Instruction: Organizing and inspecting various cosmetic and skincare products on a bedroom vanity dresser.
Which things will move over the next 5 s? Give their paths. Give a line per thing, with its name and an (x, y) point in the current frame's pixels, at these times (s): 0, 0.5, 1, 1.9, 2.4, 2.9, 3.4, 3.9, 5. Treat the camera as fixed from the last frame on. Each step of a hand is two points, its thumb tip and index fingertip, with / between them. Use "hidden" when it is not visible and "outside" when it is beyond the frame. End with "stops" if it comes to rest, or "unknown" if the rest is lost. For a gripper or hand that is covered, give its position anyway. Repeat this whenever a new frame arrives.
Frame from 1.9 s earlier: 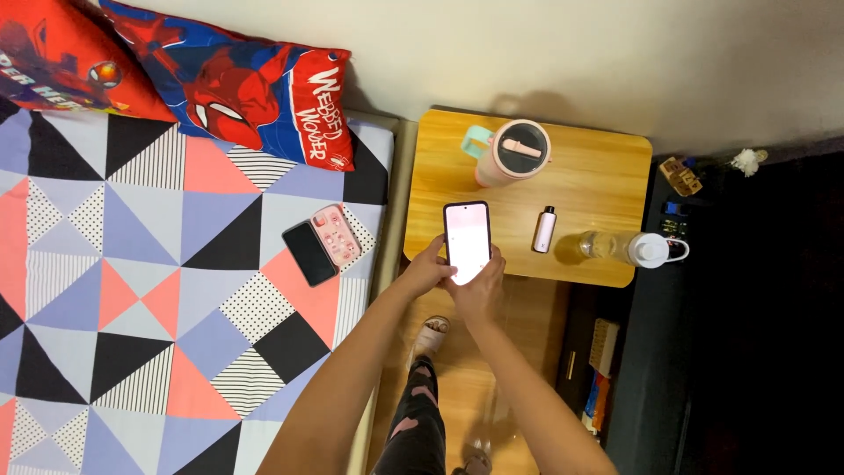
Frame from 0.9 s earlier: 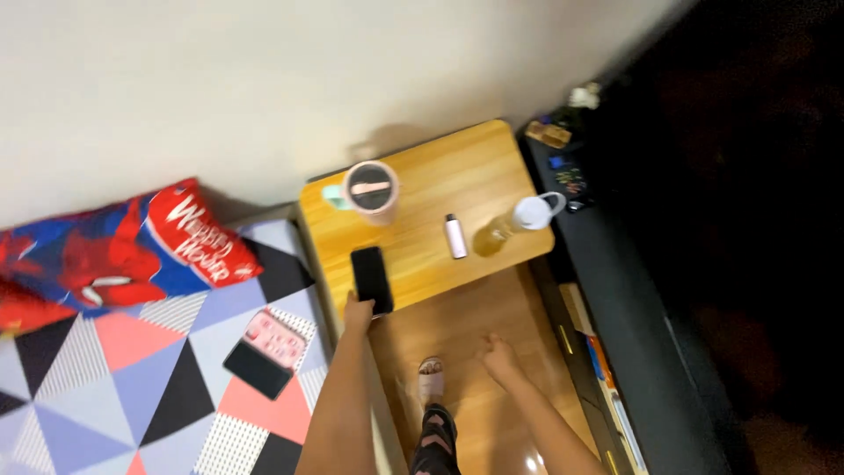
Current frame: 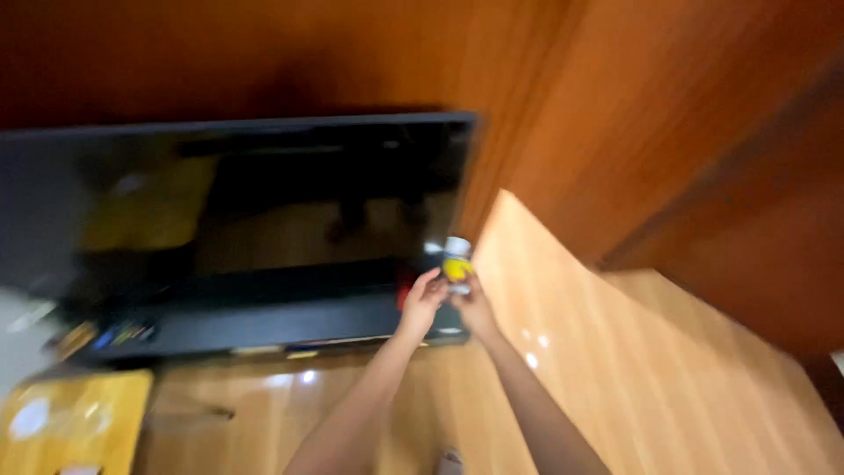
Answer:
left hand: (445, 289)/(439, 271) (627, 267)/(627, 252) (655, 178)/(656, 173) (522, 52)/(522, 50) (492, 13)/(491, 12) outside outside outside outside
right hand: (449, 291)/(464, 265) (629, 288)/(655, 276) (662, 216)/(685, 207) (556, 78)/(551, 71) (514, 32)/(509, 25) (463, 0)/outside outside outside outside

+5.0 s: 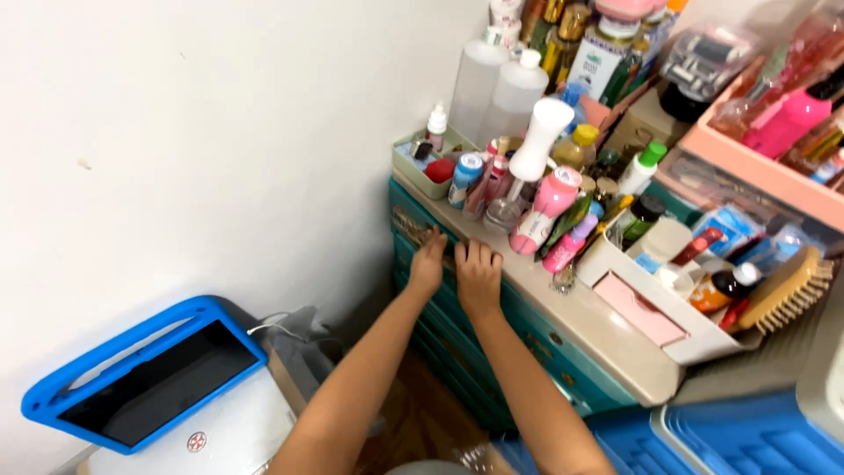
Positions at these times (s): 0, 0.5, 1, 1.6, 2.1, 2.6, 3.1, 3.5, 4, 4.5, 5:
clear spray bottle with white top: (527, 161) (537, 142) (501, 173) (486, 260) (476, 201) (511, 152) (519, 164) stops
left hand: (443, 235)/(436, 227) (544, 151)/(506, 102) (519, 162)/(493, 122) (522, 253)/(524, 212) (505, 161)/(481, 131) (536, 126)/(510, 89) (525, 206)/(537, 226) (549, 241)/(609, 227) (727, 331)/(720, 348) outside outside
right hand: (463, 261)/(462, 245) (515, 221)/(534, 198) (552, 210)/(564, 197) (562, 187)/(526, 179) (597, 208)/(586, 237) (591, 238)/(579, 256) (505, 249)/(519, 208) (546, 318)/(576, 237) (767, 344)/(695, 312) (770, 395)/(752, 365) outside

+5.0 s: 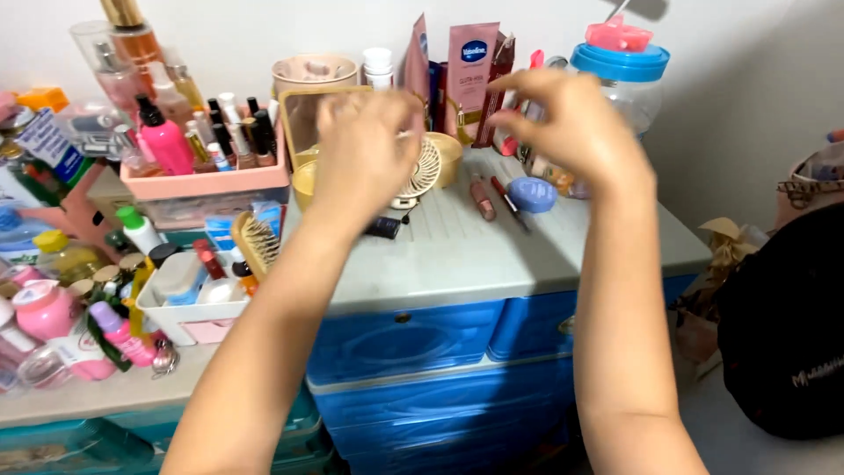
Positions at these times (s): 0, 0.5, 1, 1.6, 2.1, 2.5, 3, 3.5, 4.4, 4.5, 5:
small flat pink case: (617, 36) (600, 40) (561, 12) outside (392, 27) (390, 67) (376, 92) (380, 101) (397, 94) stops
white pill bottle with red label: (378, 69) (378, 69) (378, 69) (378, 69) (378, 69) (369, 51) (358, 31) (356, 31) (380, 63) (387, 52) (387, 52)
pink lotion tube with white sticker: (417, 59) (417, 59) (417, 59) (417, 59) (417, 59) (417, 59) (417, 59) (417, 59) (417, 59) (417, 59) (439, 88)
left hand: (420, 136)/(417, 108) (491, 109)/(484, 99) (465, 64)/(455, 53) (387, 17)/outside (378, 13)/(387, 11) (384, 96)/(384, 67) (369, 33)/(345, 3) (371, 32)/outside (388, 63)/(370, 31) (393, 41)/(373, 21) (425, 54)/(456, 17)
right hand: (496, 122)/(497, 84) (577, 85)/(603, 30) (592, 26)/outside (416, 7)/outside (406, 41)/(412, 24) (411, 91)/(408, 68) (394, 112)/(395, 96) (406, 124)/(389, 112) (427, 94)/(415, 82) (436, 88)/(435, 75) (480, 162)/(476, 155)

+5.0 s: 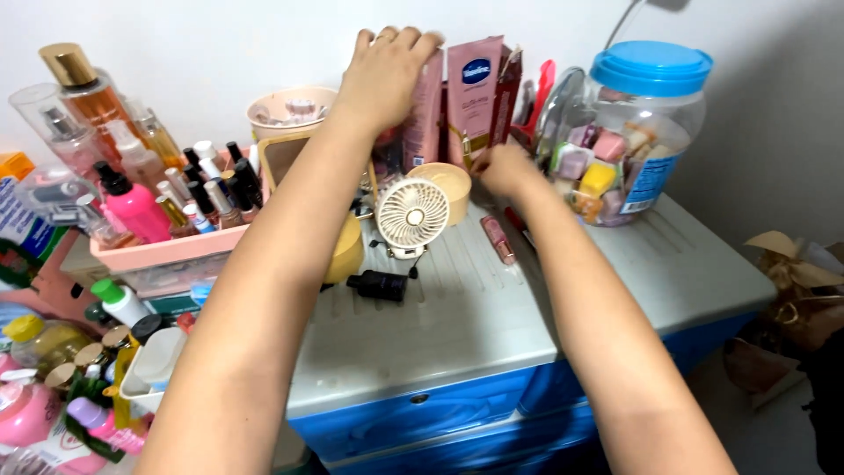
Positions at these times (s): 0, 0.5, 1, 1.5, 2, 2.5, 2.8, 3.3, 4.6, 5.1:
pink lotion tube with white sticker: (425, 112) (425, 111) (431, 118) (421, 55) (429, 86) stops
cream mini fan: (413, 214) (413, 214) (413, 214) (413, 214) (417, 204) (387, 154) (408, 168) (426, 168) (457, 168) (457, 167)
beige round container: (447, 189) (447, 189) (447, 189) (447, 189) (452, 182) (444, 189) (467, 181) (489, 171) hidden (490, 197)
left hand: (408, 69)/(438, 27) (428, 90)/(427, 24) (436, 80)/(436, 25) (455, 107)/(450, 81) (411, 214)/(412, 159) (385, 157)/(379, 112) (404, 172)/(399, 132) (425, 164)/(424, 131) (416, 169)/(409, 170) (398, 119)/(395, 123)
right hand: (479, 177)/(474, 169) (479, 175)/(456, 165) (484, 163)/(494, 156) (507, 150)/(499, 140) (465, 197)/(450, 155) (444, 210)/(433, 175) (478, 197)/(465, 164) (454, 205)/(456, 167) (458, 181)/(465, 141) (457, 183)/(462, 140)

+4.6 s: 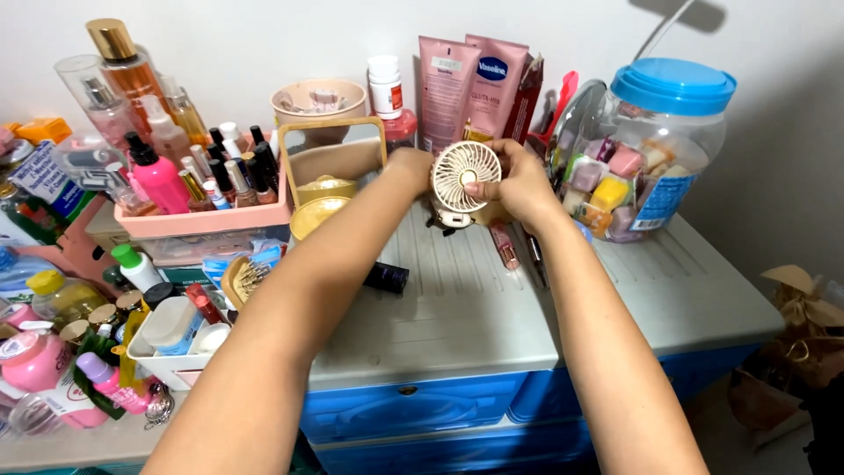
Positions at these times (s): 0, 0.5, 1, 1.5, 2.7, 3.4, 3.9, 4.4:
cream mini fan: (467, 177) (466, 177) (453, 172) (416, 172) (398, 173) stops
beige round container: hidden (487, 207) (487, 207) (487, 207) (474, 203) (483, 206) (522, 196) (522, 193)
yellow round container: (316, 219) (316, 219) (316, 219) (316, 219) (316, 219) (328, 201) (487, 201) hidden
small flat beige strip: hidden (422, 130) (377, 68) (312, 69) (298, 98) stops
left hand: (431, 175)/(424, 175) (415, 125)/(412, 129) (353, 85)/(350, 77) (294, 89)/(285, 83) (379, 188)/(394, 129) (358, 217)/(282, 148) (493, 230)/(473, 143) (494, 210)/(481, 176)
right hand: (468, 190)/(479, 152) (467, 192)/(476, 151) (455, 181)/(467, 139) (431, 181)/(443, 137) (463, 184)/(482, 144) (469, 226)/(500, 167) (511, 202)/(522, 169) (543, 181)/(537, 167)

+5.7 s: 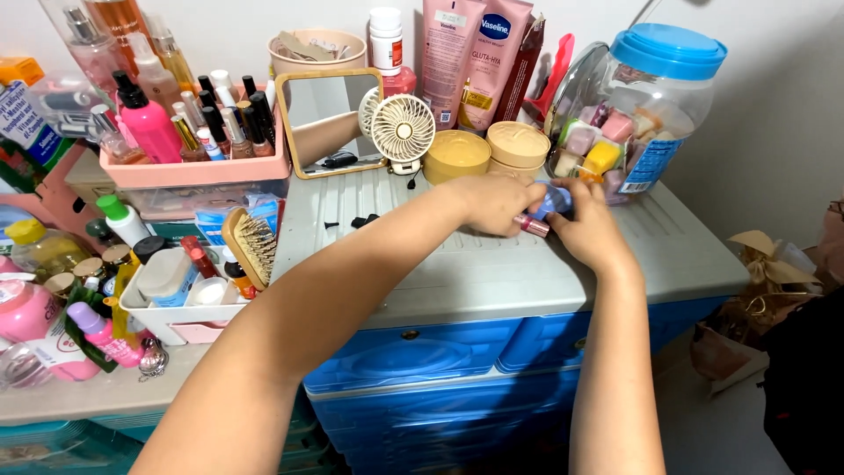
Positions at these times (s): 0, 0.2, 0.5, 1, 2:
pink lip gloss and makeup pencil: (531, 223) (525, 219) (497, 179) (469, 156) (419, 108)
small black bottle: (365, 220) (365, 220) (365, 220) (365, 220) (405, 190)
left hand: (516, 232)/(533, 208) (502, 236)/(516, 215) (479, 196)/(481, 179) (446, 166)/(443, 161) (448, 143)/(425, 127)
right hand: (548, 217)/(559, 186) (542, 212)/(555, 193) (526, 210)/(558, 183) (465, 220)/(490, 194) (435, 166)/(438, 130)

